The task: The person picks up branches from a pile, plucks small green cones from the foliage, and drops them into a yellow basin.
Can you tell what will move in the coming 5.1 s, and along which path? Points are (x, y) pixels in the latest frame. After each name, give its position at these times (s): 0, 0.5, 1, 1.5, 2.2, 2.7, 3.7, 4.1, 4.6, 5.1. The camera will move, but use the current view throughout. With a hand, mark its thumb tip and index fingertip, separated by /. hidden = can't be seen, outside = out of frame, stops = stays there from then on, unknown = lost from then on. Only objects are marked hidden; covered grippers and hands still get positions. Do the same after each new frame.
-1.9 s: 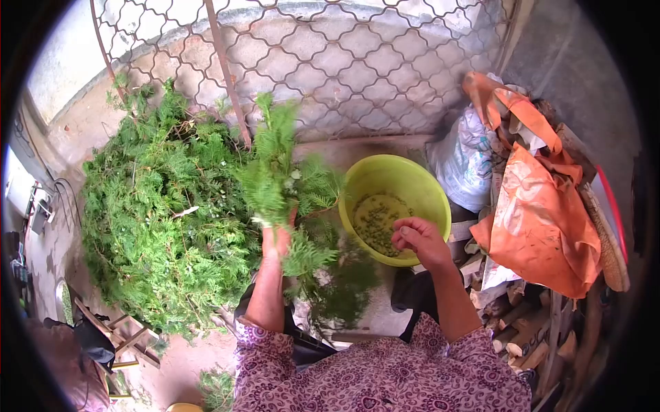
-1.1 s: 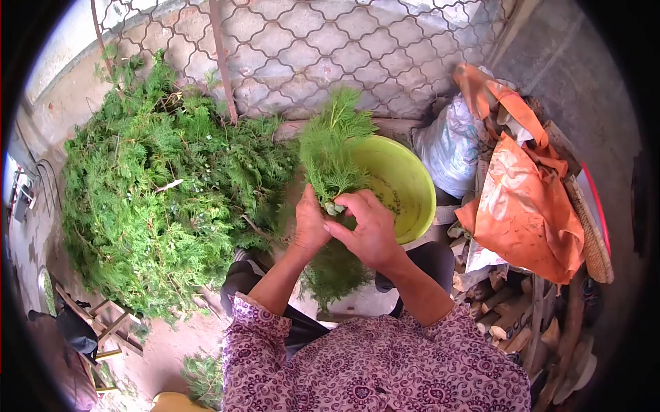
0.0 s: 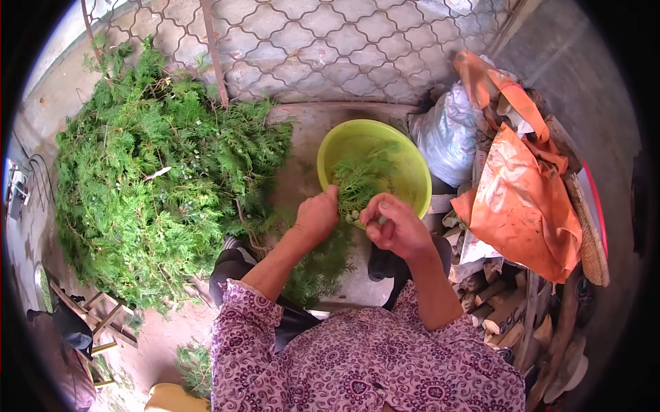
large leafy cypress branch: (342, 211) (343, 209) (342, 209) (337, 208) (336, 208) (339, 207) (340, 202) (277, 174) (182, 164) (188, 179)
left hand: (331, 204)/(329, 198) (334, 202)/(330, 197) (332, 201)/(329, 197) (324, 197)/(322, 192) (325, 196)/(321, 190) (324, 198)/(325, 188) (330, 198)/(326, 191) (254, 140)/(266, 138) (169, 182)/(181, 168) (182, 175)/(197, 167)
right hand: (381, 202)/(377, 211) (352, 215)/(367, 215) (356, 207)/(361, 215) (375, 214)/(374, 215) (347, 226)/(349, 228) (384, 201)/(380, 204) (348, 212)/(343, 206) (392, 186)/(389, 180) (393, 190)/(391, 192) (381, 182)/(377, 186)

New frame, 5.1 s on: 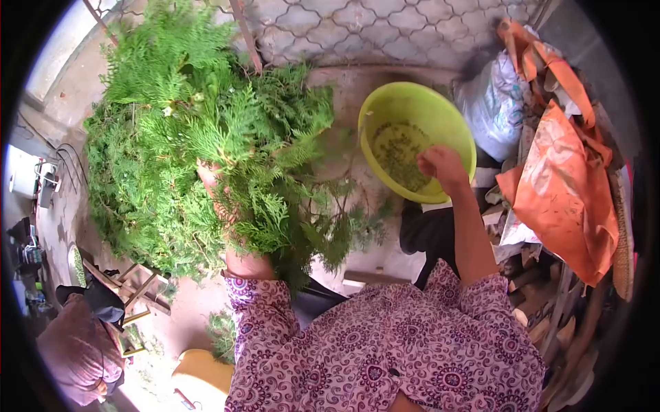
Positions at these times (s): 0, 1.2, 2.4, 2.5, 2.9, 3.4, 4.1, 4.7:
large leafy cypress branch: (217, 149) (300, 130) (346, 165) (346, 168) (350, 164) (351, 160) (363, 161) (365, 163)
left hand: (209, 146)/(226, 136) (261, 176)/(299, 182) (335, 166)/(344, 174) (336, 168)/(346, 174) (342, 162)/(349, 161) (339, 164)/(343, 160) (351, 165)/(353, 160) (359, 163)/(358, 161)
right hand: (427, 151)/(423, 156) (358, 164)/(348, 161) (356, 171)/(344, 161) (358, 170)/(345, 162) (358, 166)/(350, 160) (375, 161)/(361, 152) (380, 156)/(372, 134) (372, 165)/(371, 151)

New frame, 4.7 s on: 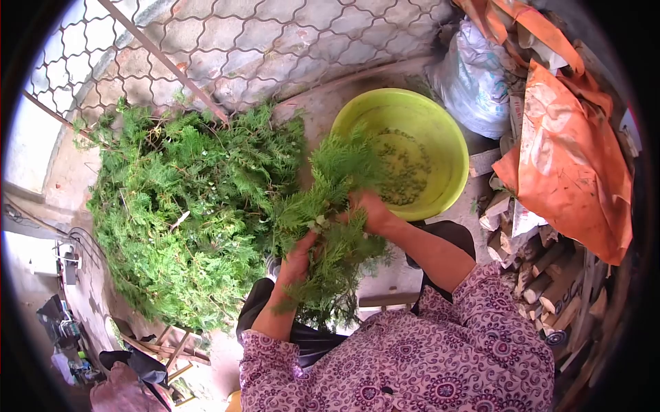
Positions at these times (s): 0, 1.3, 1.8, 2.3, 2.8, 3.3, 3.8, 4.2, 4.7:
large leafy cypress branch: (326, 221) (325, 224) (317, 219) (315, 214) (322, 220) (309, 224) (318, 223) stops
left hand: (317, 227)/(320, 219) (313, 227)/(322, 220) (304, 232)/(313, 228) (304, 233)/(313, 227) (313, 223)/(322, 216) (301, 225)/(302, 221) (313, 216)/(311, 210) stops
right hand: (337, 217)/(334, 201) (339, 211)/(336, 198) (344, 217)/(347, 211) (332, 218)/(318, 209) (350, 215)/(341, 203) (380, 154)/(382, 149) (325, 217)/(329, 202) (329, 216)/(337, 217) (320, 204)/(329, 211)

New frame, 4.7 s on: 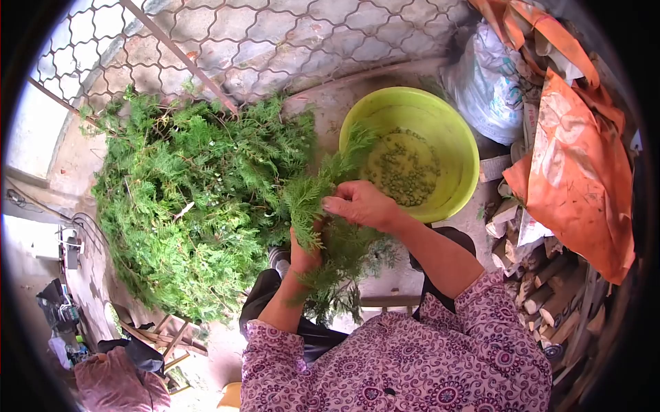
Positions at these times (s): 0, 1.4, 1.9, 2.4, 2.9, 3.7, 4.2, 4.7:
large leafy cypress branch: (324, 221) (311, 220) (317, 221) (320, 214) (332, 217) (316, 222) (333, 227) (339, 230)
left hand: (320, 212)/(319, 206) (313, 209)/(313, 205) (312, 214)/(315, 210) (310, 208)/(309, 208) (321, 219)/(329, 215) (316, 216)/(316, 211) (327, 222)/(328, 214) (335, 226)/(333, 214)
right hand: (328, 204)/(336, 211) (324, 208)/(325, 214) (319, 222)/(323, 227) (387, 157)/(393, 145) (334, 190)/(340, 201) (354, 245)/(347, 245) (335, 212)/(335, 199) (338, 218)/(342, 207)

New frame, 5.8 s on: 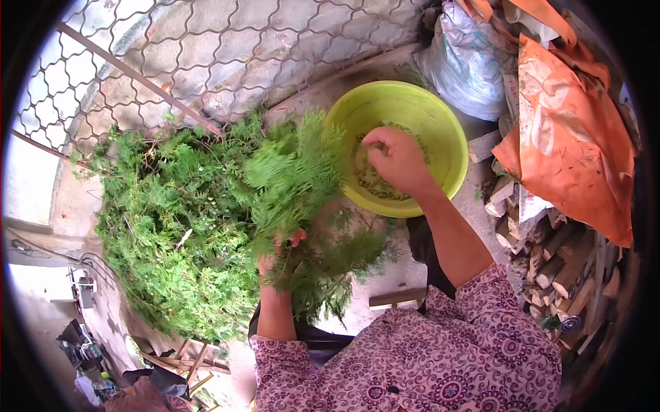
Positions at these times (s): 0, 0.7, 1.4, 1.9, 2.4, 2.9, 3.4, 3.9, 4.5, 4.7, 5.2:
large leafy cypress branch: (301, 216) (305, 220) (299, 216) (302, 216) (296, 221) (309, 218) (217, 232) (144, 330) (274, 403) (296, 390) (296, 390)
left hand: (289, 230)/(288, 223) (283, 253)/(292, 238) (290, 225)/(302, 219) (307, 224)/(301, 206) (271, 222)/(280, 216) (280, 220)/(289, 214) (202, 241)/(206, 241) (121, 349)/(110, 347) (252, 403)/(241, 400) (281, 409)/(276, 402) (241, 302)/(225, 287)
right hand: (372, 148)/(369, 141) (320, 200)/(307, 187) (318, 212)/(319, 199) (314, 217)/(307, 204) (359, 162)/(359, 149) (339, 171)/(338, 172) (364, 152)/(361, 159) (376, 151)/(372, 157) (394, 151)/(389, 157) (392, 152)/(389, 159) (356, 171)/(357, 176)

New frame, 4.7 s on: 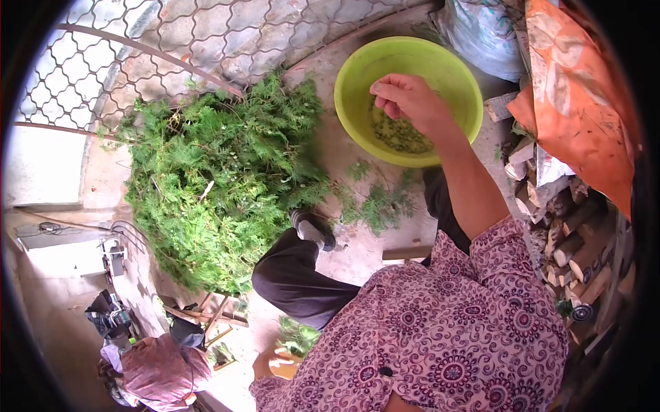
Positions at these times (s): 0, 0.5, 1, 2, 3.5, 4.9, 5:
small cypress sprig: (309, 192) (309, 192) (309, 192) (311, 198) (277, 192) (318, 176) (318, 175)
left hand: (285, 359)/(282, 352) (247, 238)/(233, 223) (284, 218)/(277, 200) (303, 238)/(297, 215) (285, 199)/(276, 198) (316, 162)/(324, 165) (318, 163)/(325, 166)
right hand: (378, 88)/(377, 96) (353, 112)/(356, 117) (350, 172)/(351, 165) (330, 207)/(331, 209) (309, 201)/(316, 200) (318, 148)/(320, 150) (314, 140)/(313, 142)

